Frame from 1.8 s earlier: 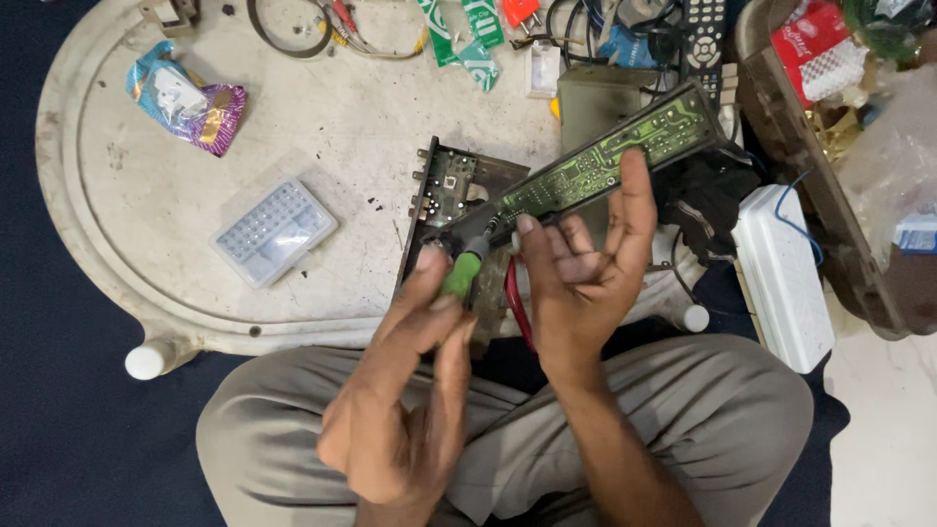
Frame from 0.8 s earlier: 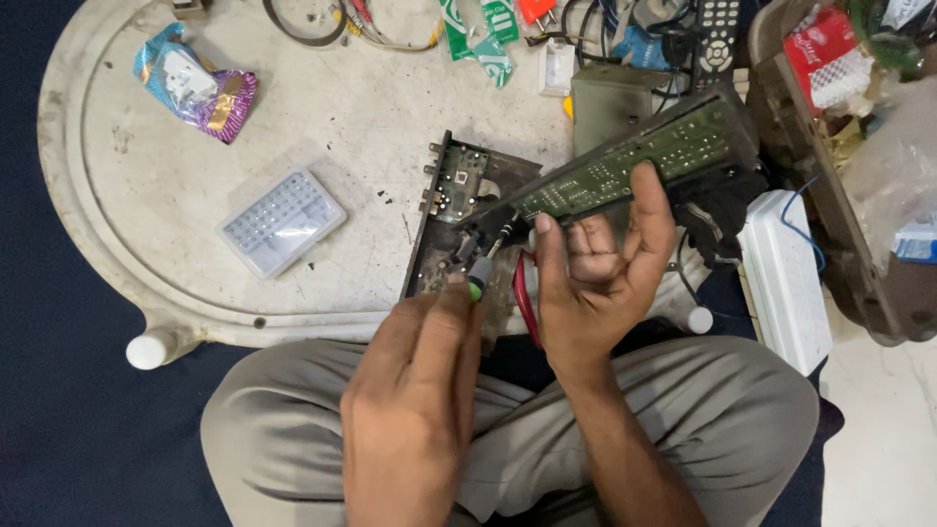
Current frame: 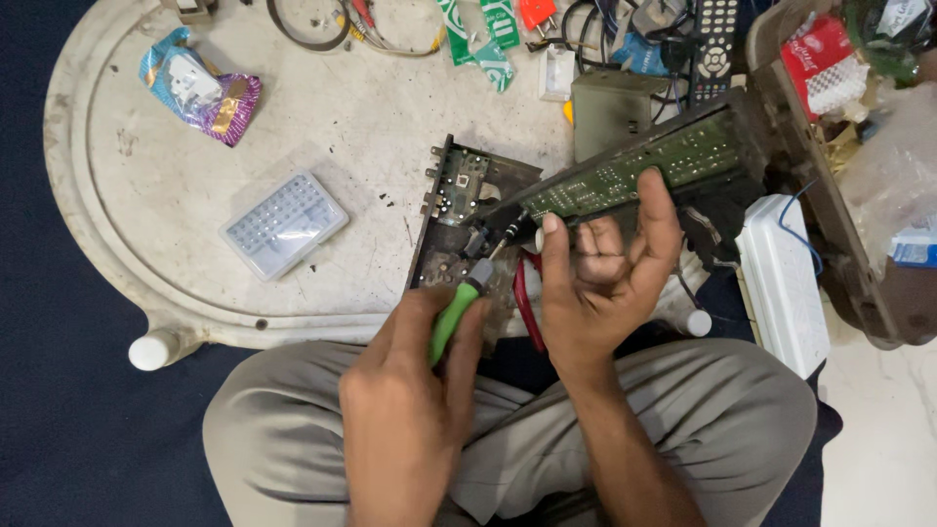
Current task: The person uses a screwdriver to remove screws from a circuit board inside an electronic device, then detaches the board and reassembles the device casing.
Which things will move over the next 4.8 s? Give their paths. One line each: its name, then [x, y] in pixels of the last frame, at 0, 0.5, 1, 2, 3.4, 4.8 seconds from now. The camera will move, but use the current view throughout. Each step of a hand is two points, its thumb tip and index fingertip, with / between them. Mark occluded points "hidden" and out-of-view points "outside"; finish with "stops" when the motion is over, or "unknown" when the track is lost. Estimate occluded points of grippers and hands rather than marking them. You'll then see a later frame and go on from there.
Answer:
left hand: [478, 309]/[447, 295] [475, 314]/[462, 286] [475, 298]/[453, 293] [470, 289]/[467, 288] [466, 271]/[495, 298] [470, 280]/[495, 272]
right hand: [553, 229]/[650, 189] [558, 226]/[652, 190] [555, 224]/[651, 190] [550, 225]/[628, 169] [552, 219]/[625, 169] [542, 217]/[611, 149]

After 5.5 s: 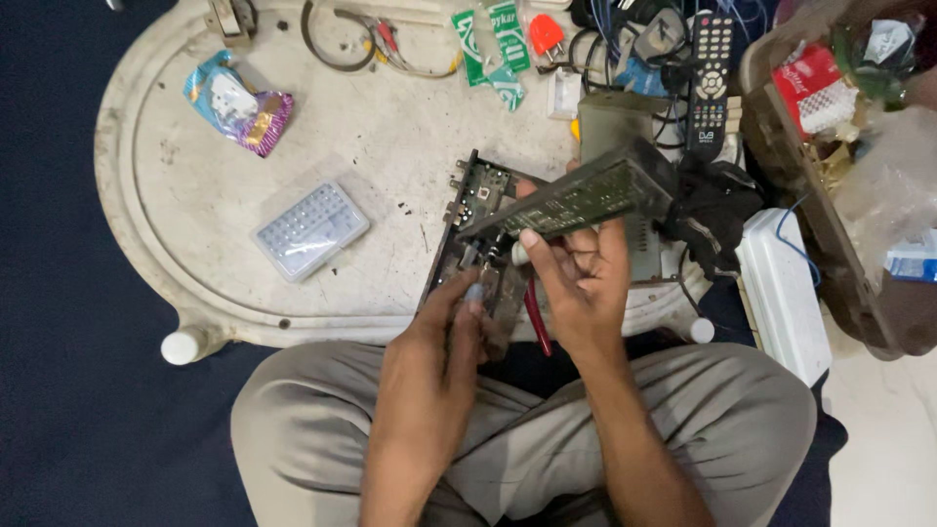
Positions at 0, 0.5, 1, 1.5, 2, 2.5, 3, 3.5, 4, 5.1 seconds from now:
green-handled screwdriver: [474, 293] [479, 302] [483, 282] [476, 297] [482, 283] [466, 304] [477, 287] [475, 275] [495, 272] [482, 246]
black front panel with green circuit board: [571, 198] [577, 190] [542, 193] [601, 190] [585, 193] [586, 193] [568, 181] [583, 184] [577, 184] [572, 181]
left hand: [472, 308]/[472, 279] [479, 314]/[469, 302] [492, 339]/[474, 292] [481, 316]/[480, 331] [478, 345]/[457, 278] [477, 316]/[454, 291] [478, 348]/[467, 278] [479, 287]/[494, 305] [497, 312]/[472, 256] [480, 256]/[495, 271]
right hand: [528, 237]/[572, 172] [535, 232]/[565, 182] [518, 237]/[540, 180] [552, 230]/[588, 165] [536, 231]/[581, 165] [537, 232]/[583, 165] [527, 225]/[548, 173] [541, 220]/[562, 173] [536, 222]/[559, 174] [532, 220]/[572, 161]

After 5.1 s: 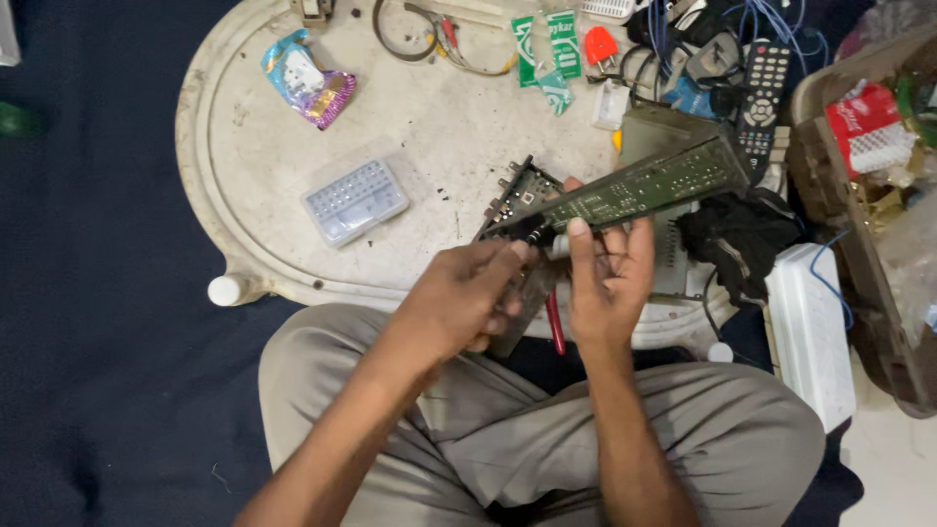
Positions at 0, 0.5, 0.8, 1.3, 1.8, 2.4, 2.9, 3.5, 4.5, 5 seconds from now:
green-handled screwdriver: [526, 246] [529, 243] [535, 238] [458, 264] [473, 258] [480, 265] [484, 268] [488, 260] [479, 255] [452, 238]
black front panel with green circuit board: [618, 193] [615, 199] [618, 194] [615, 196] [618, 193] [606, 185] [595, 188] [578, 184] [531, 230] [519, 250]
left hand: [522, 253]/[534, 272] [511, 287]/[507, 270] [498, 292]/[505, 241] [473, 266]/[474, 251] [502, 260]/[481, 231] [504, 265]/[487, 242] [515, 270]/[505, 253] [506, 259]/[506, 251] [504, 254]/[502, 246] [462, 227]/[472, 230]
right hand: [576, 226]/[620, 175] [572, 231]/[613, 184] [575, 226]/[611, 181] [586, 226]/[607, 189] [598, 219]/[606, 186] [588, 227]/[594, 196] [593, 224]/[586, 198] [593, 247]/[587, 244] [555, 278]/[519, 268] [574, 289]/[503, 297]

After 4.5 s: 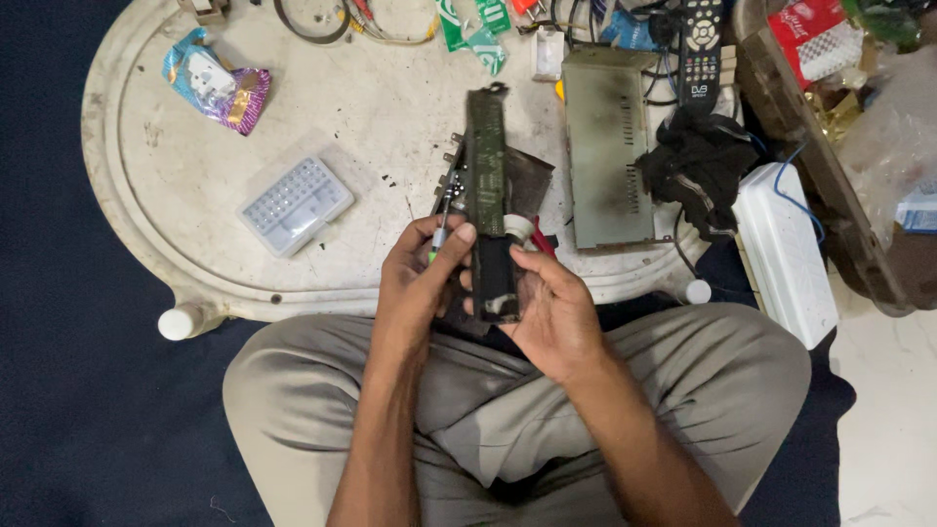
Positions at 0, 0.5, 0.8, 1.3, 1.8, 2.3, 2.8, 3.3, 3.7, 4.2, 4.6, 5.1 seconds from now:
green-handled screwdriver: [439, 237] [405, 227] [391, 229] [410, 271] [385, 277] [457, 329] [431, 292] [436, 201] [424, 204] [395, 199] [390, 203] [399, 205]
black front panel with green circuit board: [489, 202] [478, 227] [471, 233] [481, 198] [517, 200] [541, 217] [540, 232] [535, 242] [536, 231] [546, 218] [547, 214] [580, 199]
open set-top box chassis: [482, 237] [482, 237] [482, 237] [482, 237] [482, 237] [482, 237] [482, 237] [487, 229] [483, 218] [471, 200] [470, 196] [475, 189]
left hand: [464, 232]/[462, 223] [413, 214]/[425, 213] [413, 211]/[405, 208] [408, 220]/[403, 218] [409, 261]/[398, 248] [487, 318]/[478, 324] [445, 285]/[425, 275] [446, 212]/[427, 195] [428, 202]/[419, 193] [406, 192]/[390, 180] [407, 192]/[387, 181] [414, 198]/[394, 189]
right hand: [521, 248]/[483, 243] [542, 257]/[472, 276] [573, 215]/[526, 245] [595, 190]/[579, 195] [602, 161]/[583, 150] [560, 181]/[551, 186] [553, 195]/[541, 187] [545, 204]/[538, 203] [545, 197]/[540, 183] [569, 180]/[556, 160] [570, 178]/[558, 155] [615, 154]/[589, 129]

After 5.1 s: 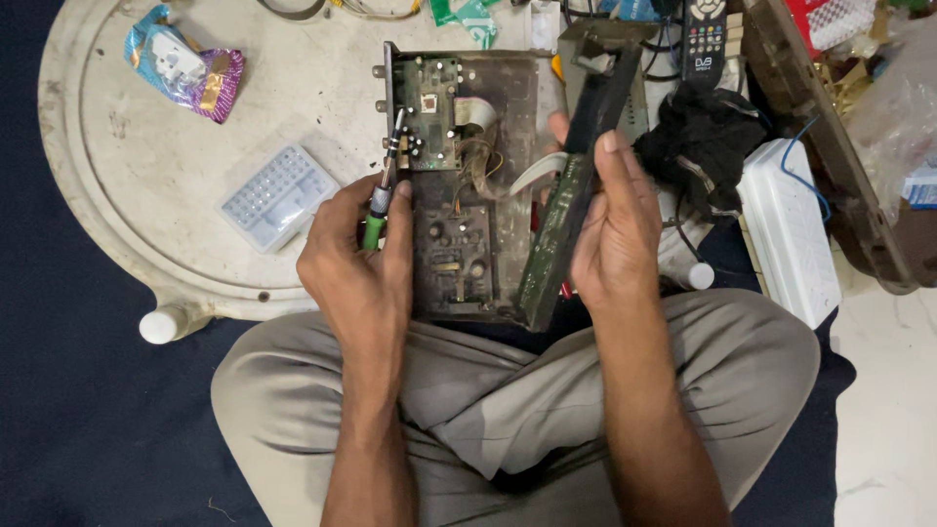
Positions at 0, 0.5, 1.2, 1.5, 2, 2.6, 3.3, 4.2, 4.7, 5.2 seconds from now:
green-handled screwdriver: [381, 201] [389, 203] [385, 204] [387, 204] [379, 215] [376, 216] [374, 219] [414, 235] [423, 228] [436, 226]
black front panel with green circuit board: [575, 187] [588, 193] [563, 202] [558, 203] [570, 194] [566, 190] [565, 190] [569, 183] [550, 195] [548, 198]
open set-top box chassis: [464, 186] [467, 193] [464, 206] [465, 208] [463, 197] [458, 193] [460, 189] [438, 180] [406, 198] [397, 205]
left hand: [397, 192]/[374, 183] [404, 200]/[381, 189] [400, 204]/[383, 198] [400, 203]/[380, 198] [396, 206]/[374, 199] [390, 209]/[371, 204] [397, 210]/[380, 203] [436, 211]/[412, 174] [452, 181]/[430, 153] [438, 204]/[448, 168]
right hand: [614, 139]/[585, 110] [622, 132]/[565, 139] [574, 142]/[547, 147] [561, 143]/[537, 147] [594, 140]/[553, 134] [591, 140]/[565, 109] [563, 169]/[578, 116] [519, 209]/[589, 141] [509, 225]/[572, 160] [506, 227]/[566, 171]

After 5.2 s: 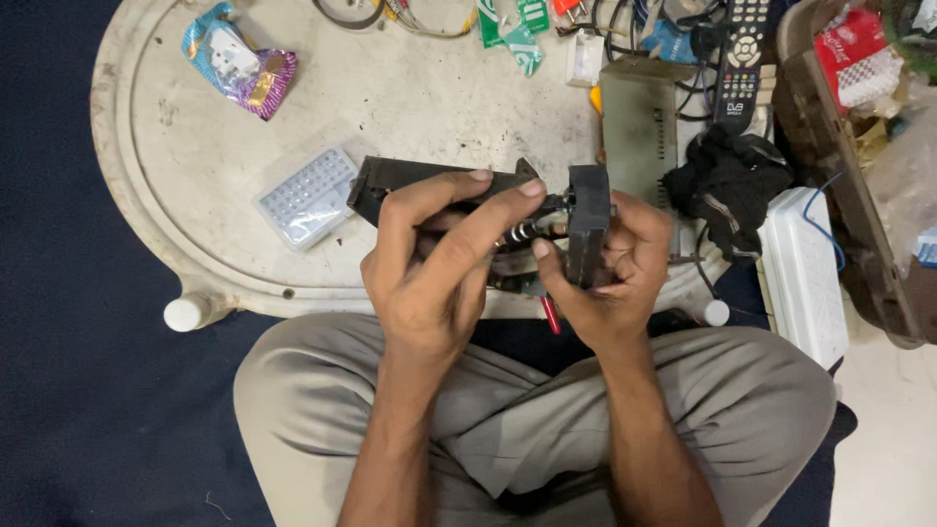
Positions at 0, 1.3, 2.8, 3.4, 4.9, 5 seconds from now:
green-handled screwdriver: [495, 243] [481, 256] [464, 232] [450, 228] stops
black front panel with green circuit board: [587, 224] [580, 215] [612, 206] [619, 209] [592, 206] [589, 206]
left hand: [495, 222]/[519, 190] [525, 244]/[506, 191] [483, 193]/[480, 151] [480, 193]/[472, 157] stops
right hand: [541, 248]/[609, 200] [535, 253]/[602, 182] [593, 241]/[591, 195] [606, 235]/[593, 191] [571, 242]/[581, 183] [570, 241]/[579, 184]

